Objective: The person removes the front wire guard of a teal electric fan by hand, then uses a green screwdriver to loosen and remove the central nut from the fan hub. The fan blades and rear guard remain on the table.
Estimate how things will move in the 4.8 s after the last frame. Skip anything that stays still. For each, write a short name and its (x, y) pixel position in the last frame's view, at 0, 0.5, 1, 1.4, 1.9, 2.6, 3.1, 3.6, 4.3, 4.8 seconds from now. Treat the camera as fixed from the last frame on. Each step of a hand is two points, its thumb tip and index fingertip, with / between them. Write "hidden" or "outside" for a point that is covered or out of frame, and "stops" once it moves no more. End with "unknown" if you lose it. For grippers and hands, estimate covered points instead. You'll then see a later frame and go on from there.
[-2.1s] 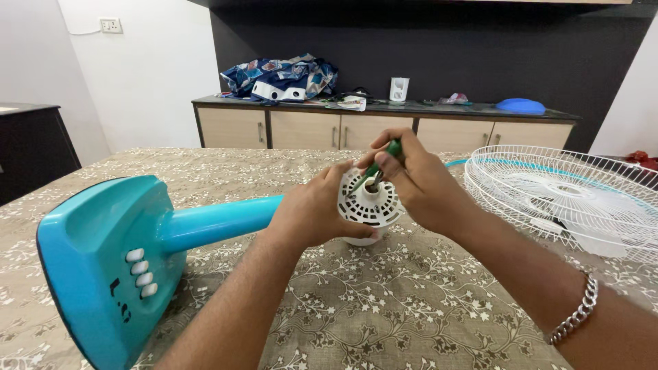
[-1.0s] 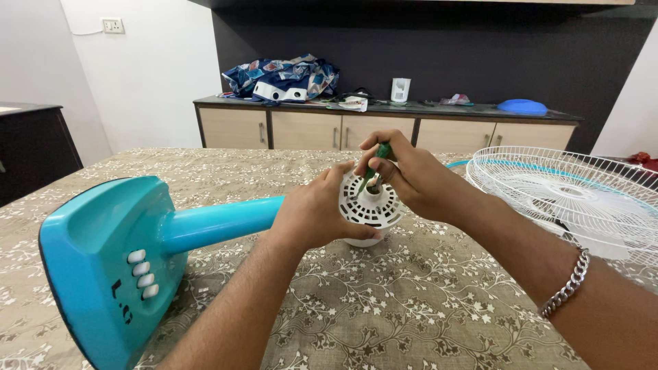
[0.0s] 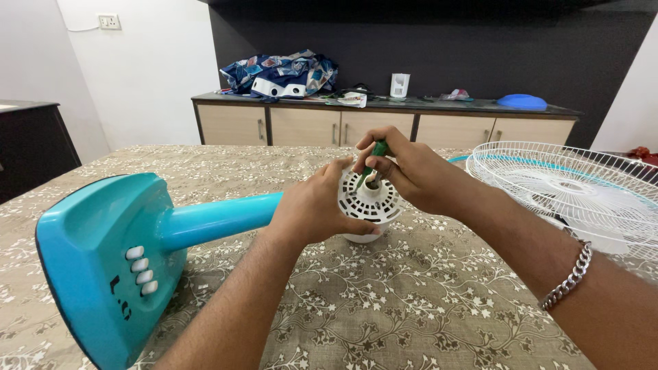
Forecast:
green screwdriver: (371, 163) (357, 164) (366, 165) (363, 168) (370, 171) (370, 167) (368, 169) (368, 166) (374, 168) (375, 172)
left hand: (375, 237)/(343, 164) (376, 238)/(352, 161) (369, 239)/(353, 163) (372, 238)/(352, 163) (372, 239)/(355, 163) stops
right hand: (370, 161)/(364, 149) (355, 169)/(342, 147) (368, 164)/(358, 146) (365, 164)/(354, 146) (368, 168)/(362, 150) (369, 167)/(360, 147) (361, 178)/(355, 156) (360, 176)/(352, 152) (367, 171)/(365, 153) (370, 172)/(366, 141)

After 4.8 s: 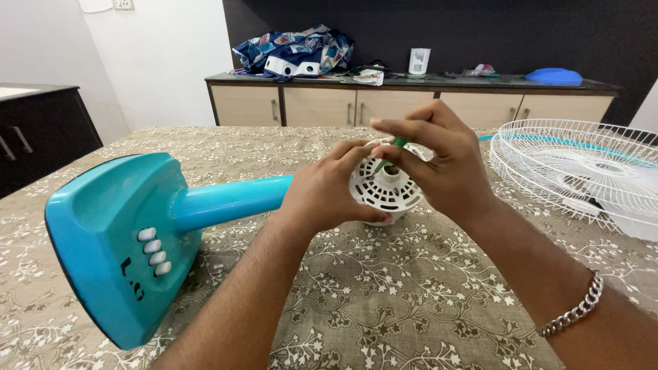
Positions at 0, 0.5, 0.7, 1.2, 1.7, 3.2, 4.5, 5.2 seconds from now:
green screwdriver: (389, 154) (389, 147) (390, 150) (389, 149) (391, 145) (383, 149) (390, 142) (384, 139)
right hand: (383, 153)/(379, 120) (381, 151)/(378, 120) (379, 155)/(375, 124) (377, 152)/(374, 122) (384, 144)/(379, 114) (373, 152)/(377, 133) (390, 142)/(385, 114) (378, 152)/(379, 113)

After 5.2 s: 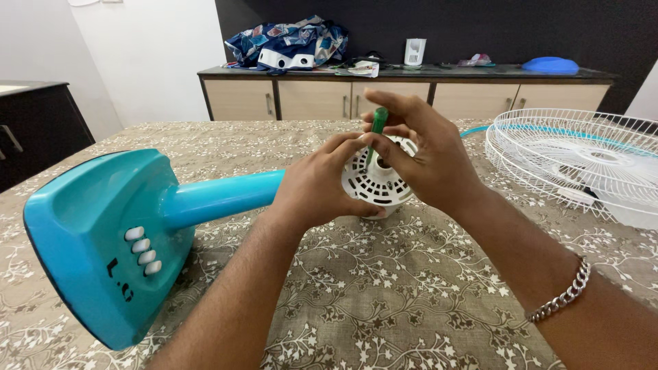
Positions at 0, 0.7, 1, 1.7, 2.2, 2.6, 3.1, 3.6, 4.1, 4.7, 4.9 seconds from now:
green screwdriver: (375, 131) (435, 85) (374, 142) (366, 152) (371, 140) (508, 91) (528, 192) (527, 182) (492, 91) (416, 125) (413, 125)
left hand: (379, 221)/(365, 137) (377, 221)/(362, 132) (375, 221)/(342, 110) (380, 222)/(345, 108) (379, 220)/(348, 114) (380, 221)/(349, 119) (382, 222)/(354, 123) (382, 224)/(371, 139) (385, 225)/(353, 135) stops
right hand: (369, 144)/(370, 104) (393, 100)/(398, 97) (363, 179)/(367, 157) (363, 177)/(360, 165) (360, 168)/(355, 150) (472, 115)/(472, 115) (508, 211)/(508, 208) (506, 191)/(508, 199) (492, 77)/(469, 80) (408, 122)/(409, 124) (402, 122)/(405, 123)

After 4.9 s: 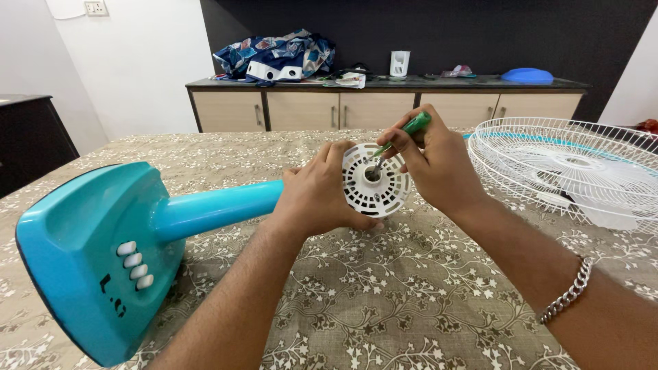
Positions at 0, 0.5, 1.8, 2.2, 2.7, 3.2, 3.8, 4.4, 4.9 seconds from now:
green screwdriver: (403, 135) (381, 126) (407, 155) (430, 212) (411, 225) (407, 215) (389, 203) (381, 194) (391, 183)
right hand: (392, 133)/(396, 133) (366, 135)/(375, 97) (402, 161)/(408, 155) (432, 203)/(419, 227) (413, 212)/(397, 227) (399, 222)/(406, 218) (369, 207)/(380, 199) (370, 201)/(387, 203) (384, 192)/(397, 189)

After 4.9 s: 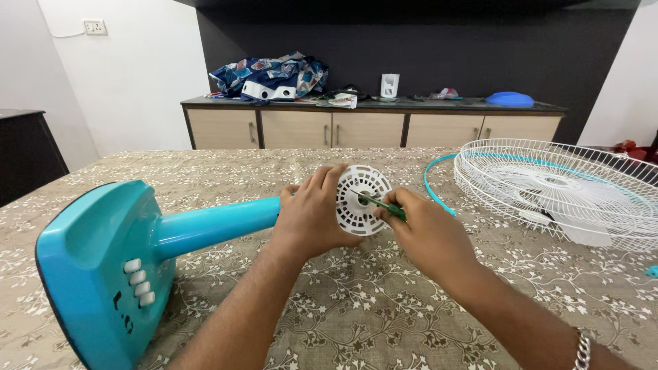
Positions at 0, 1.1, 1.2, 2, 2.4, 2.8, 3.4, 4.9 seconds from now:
green screwdriver: (382, 205) (480, 220) (480, 215) (417, 151) (396, 165) (385, 162) (362, 161) (366, 160)
right hand: (376, 213)/(388, 210) (463, 230)/(480, 225) (463, 220)/(479, 219) (423, 138)/(411, 144) (390, 163)/(391, 161) (369, 164)/(377, 158) (355, 168)/(347, 138) (368, 155)/(358, 132)

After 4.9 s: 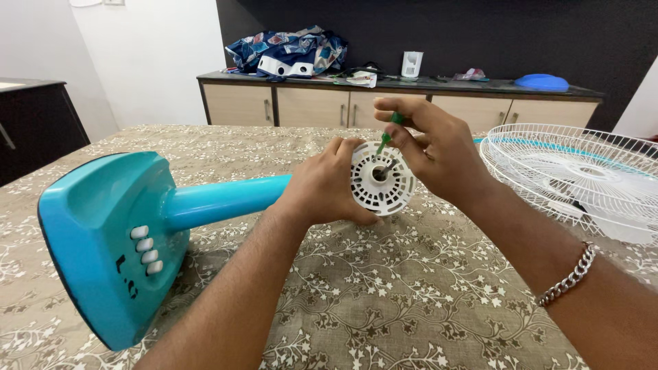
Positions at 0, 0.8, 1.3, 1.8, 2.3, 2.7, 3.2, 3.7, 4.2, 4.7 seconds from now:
green screwdriver: (389, 132) (394, 135) (391, 138) (393, 135) (399, 134) (414, 186) (421, 225) (418, 214) (410, 166) (420, 200)
left hand: (374, 225)/(356, 141) (374, 224)/(357, 142) (373, 223)/(357, 141) (375, 227)/(358, 142) (377, 229)/(359, 142) (375, 231)/(360, 146) (372, 238)/(371, 160) (344, 184)/(333, 197) (309, 192)/(357, 220) (318, 172)/(375, 167)
right hand: (390, 127)/(382, 101) (386, 139)/(385, 117) (386, 148)/(375, 124) (391, 137)/(377, 110) (401, 138)/(388, 108) (421, 193)/(425, 194) (421, 215)/(410, 231) (398, 219)/(401, 232) (390, 193)/(396, 199) (416, 184)/(411, 209)

